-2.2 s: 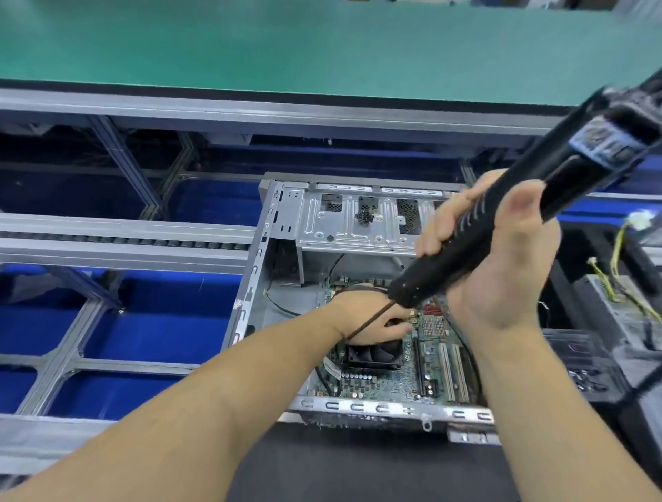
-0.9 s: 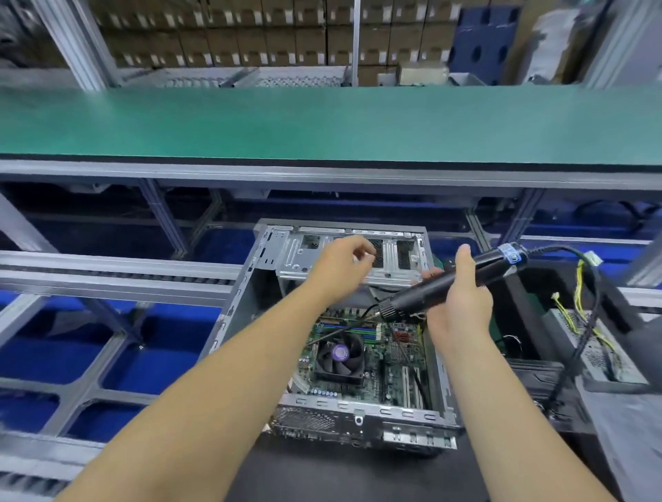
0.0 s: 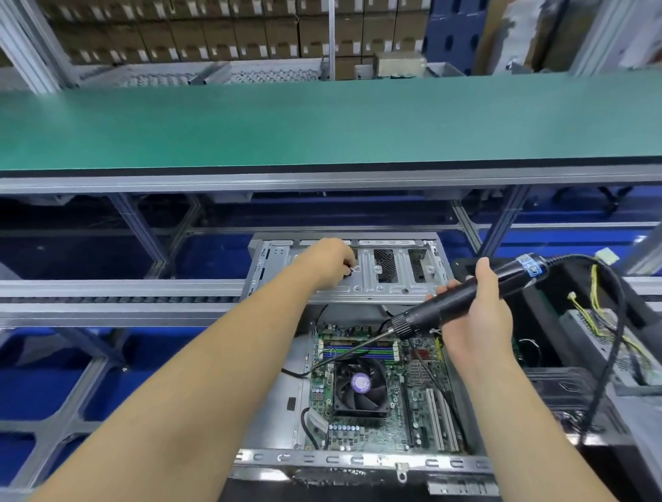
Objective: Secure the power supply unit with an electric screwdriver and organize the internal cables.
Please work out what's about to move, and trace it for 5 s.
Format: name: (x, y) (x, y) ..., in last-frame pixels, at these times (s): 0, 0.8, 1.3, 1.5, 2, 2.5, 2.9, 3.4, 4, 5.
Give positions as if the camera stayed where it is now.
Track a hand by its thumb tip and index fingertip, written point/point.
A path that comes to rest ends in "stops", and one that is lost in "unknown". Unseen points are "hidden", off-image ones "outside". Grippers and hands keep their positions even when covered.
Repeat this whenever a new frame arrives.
black corded electric screwdriver: (465, 297) (477, 301) (504, 269) (490, 251) (452, 248) (446, 249) (434, 253) (443, 254) (432, 256) (326, 256)
small metal screw: (353, 270) (338, 300) (328, 319) (324, 327) (325, 336) (324, 331) (322, 332) (322, 334) (321, 334) (316, 343)
left hand: (344, 267)/(350, 267) (346, 270)/(342, 271) (321, 316)/(323, 315) (321, 338)/(324, 334) (322, 339)/(323, 337) (324, 335)/(323, 334) (321, 337)/(322, 334) (322, 337)/(322, 335) (319, 339)/(320, 337) (317, 346)/(314, 345)
right hand: (475, 261)/(466, 273) (491, 266)/(479, 276) (510, 232)/(508, 249) (485, 217)/(491, 230) (435, 219)/(445, 234) (432, 221)/(442, 234) (419, 225)/(416, 237) (426, 227)/(429, 241) (419, 226)/(416, 239) (287, 268)/(309, 261)

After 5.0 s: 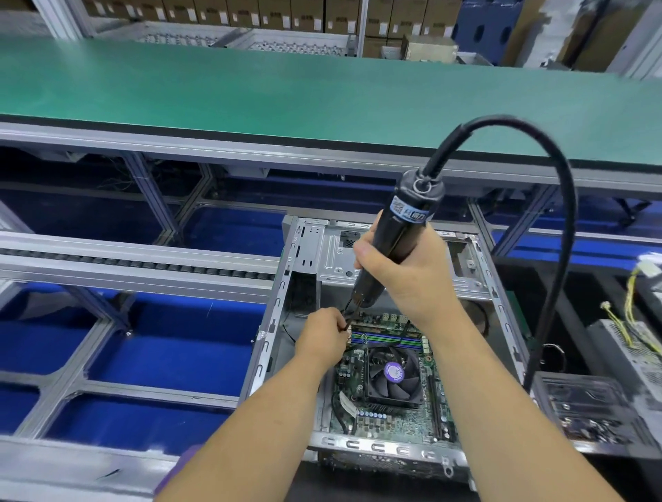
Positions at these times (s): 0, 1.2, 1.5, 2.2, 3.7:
black corded electric screwdriver: (393, 238) (389, 246) (388, 248) (388, 249) (379, 258)
left hand: (345, 331)/(344, 329) (342, 359)/(334, 357) (333, 362)/(334, 358) (343, 386)/(342, 387) (351, 404)/(350, 354)
right hand: (354, 246)/(370, 242) (355, 250)/(369, 249) (354, 252)/(367, 253) (353, 250)/(366, 254) (343, 269)/(353, 270)

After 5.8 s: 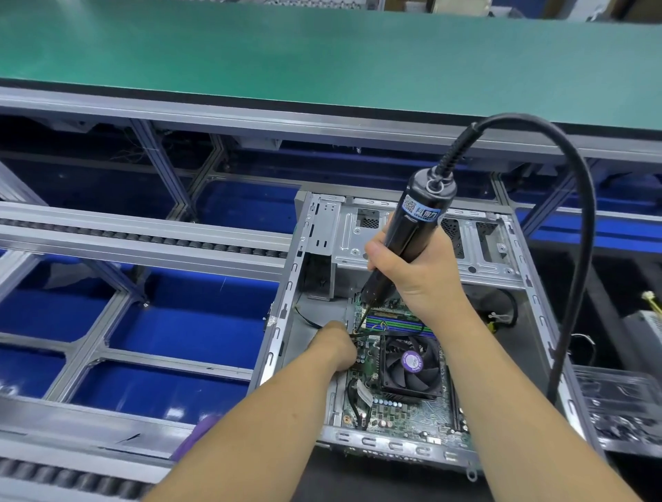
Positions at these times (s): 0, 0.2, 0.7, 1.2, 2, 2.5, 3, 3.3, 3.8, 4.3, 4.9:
black corded electric screwdriver: (409, 235) (405, 238) (407, 237) (400, 234) (391, 239) (415, 232) (415, 235) (416, 232) (415, 235) (400, 232) (376, 230)
right hand: (364, 245)/(381, 241) (360, 251)/(376, 250) (362, 246)/(380, 244) (359, 244)/(377, 243) (348, 249)/(368, 253) (371, 240)/(387, 238) (374, 239)/(386, 242) (378, 237)/(389, 246) (373, 239)/(387, 242) (359, 240)/(376, 241) (339, 242)/(356, 242)

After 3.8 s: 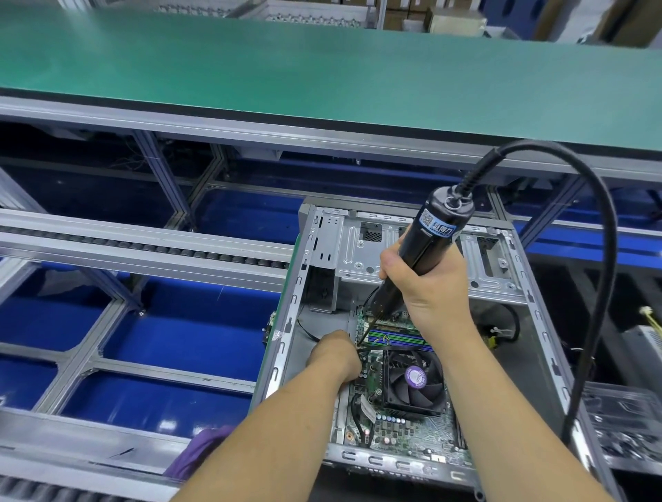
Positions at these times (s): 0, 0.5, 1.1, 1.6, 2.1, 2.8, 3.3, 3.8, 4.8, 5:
black corded electric screwdriver: (421, 252) (406, 248) (382, 246) (403, 248) (421, 237) (427, 236) (427, 237) (427, 237) (435, 237) (437, 237)
left hand: (340, 364)/(342, 357) (340, 364)/(342, 360) (341, 366)/(345, 364) (347, 355)/(348, 347) (351, 349)/(349, 344) (345, 359)/(340, 354) unknown
right hand: (380, 255)/(394, 258) (366, 256)/(382, 256) (346, 257)/(361, 256) (364, 255)/(377, 258) (381, 241)/(391, 243) (386, 237)/(399, 244) (387, 237)/(401, 243) (387, 237)/(398, 244) (396, 238)/(409, 240) (399, 236)/(412, 238)

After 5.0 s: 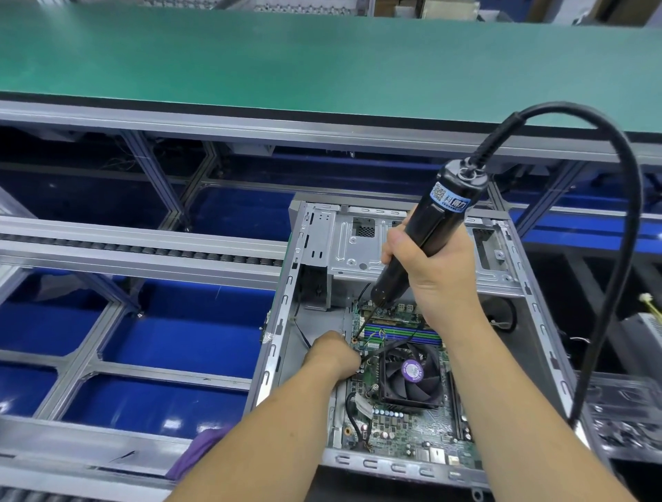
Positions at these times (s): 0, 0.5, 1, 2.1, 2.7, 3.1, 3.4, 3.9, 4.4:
black corded electric screwdriver: (428, 232) (428, 231) (432, 230) (435, 230) (435, 231) (441, 232) (460, 223) (519, 212) (508, 205)
left hand: (345, 358)/(343, 357) (350, 353)/(348, 347) (338, 351)/(343, 347) (349, 355)/(349, 345) (345, 353)/(351, 348) (345, 355)/(352, 348) (397, 357)/(374, 364) (425, 406)/(435, 331) (428, 408)/(425, 343)
right hand: (388, 232)/(403, 233) (388, 230)/(406, 233) (390, 231)/(406, 232) (392, 231)/(407, 231) (394, 234)/(409, 236) (400, 233)/(413, 235) (414, 227)/(428, 233) (467, 207)/(483, 210) (458, 197)/(461, 207)

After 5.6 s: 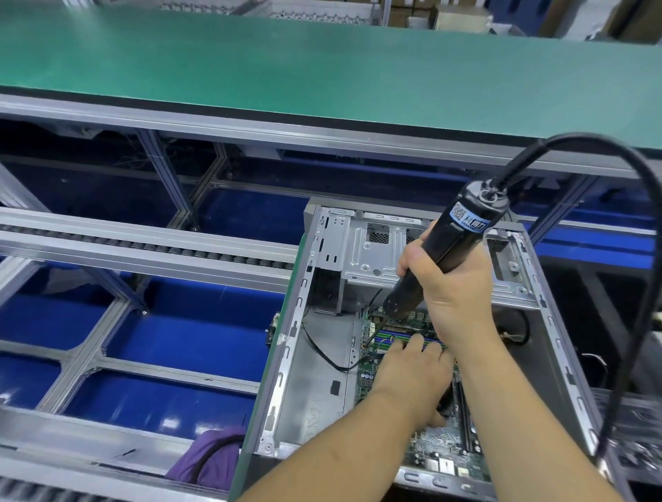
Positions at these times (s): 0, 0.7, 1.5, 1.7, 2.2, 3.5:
black corded electric screwdriver: (445, 248) (438, 251) (459, 246) (456, 245) (463, 244) (479, 242)
left hand: (435, 413)/(436, 353) (434, 413)/(434, 353) (346, 350)/(358, 344) (349, 352)/(362, 339) (363, 344)/(366, 340) (356, 342)/(366, 342)
right hand: (404, 249)/(415, 252) (399, 252)/(405, 248) (416, 243)/(428, 246) (415, 244)/(428, 246) (419, 241)/(433, 243) (434, 234)/(444, 241)

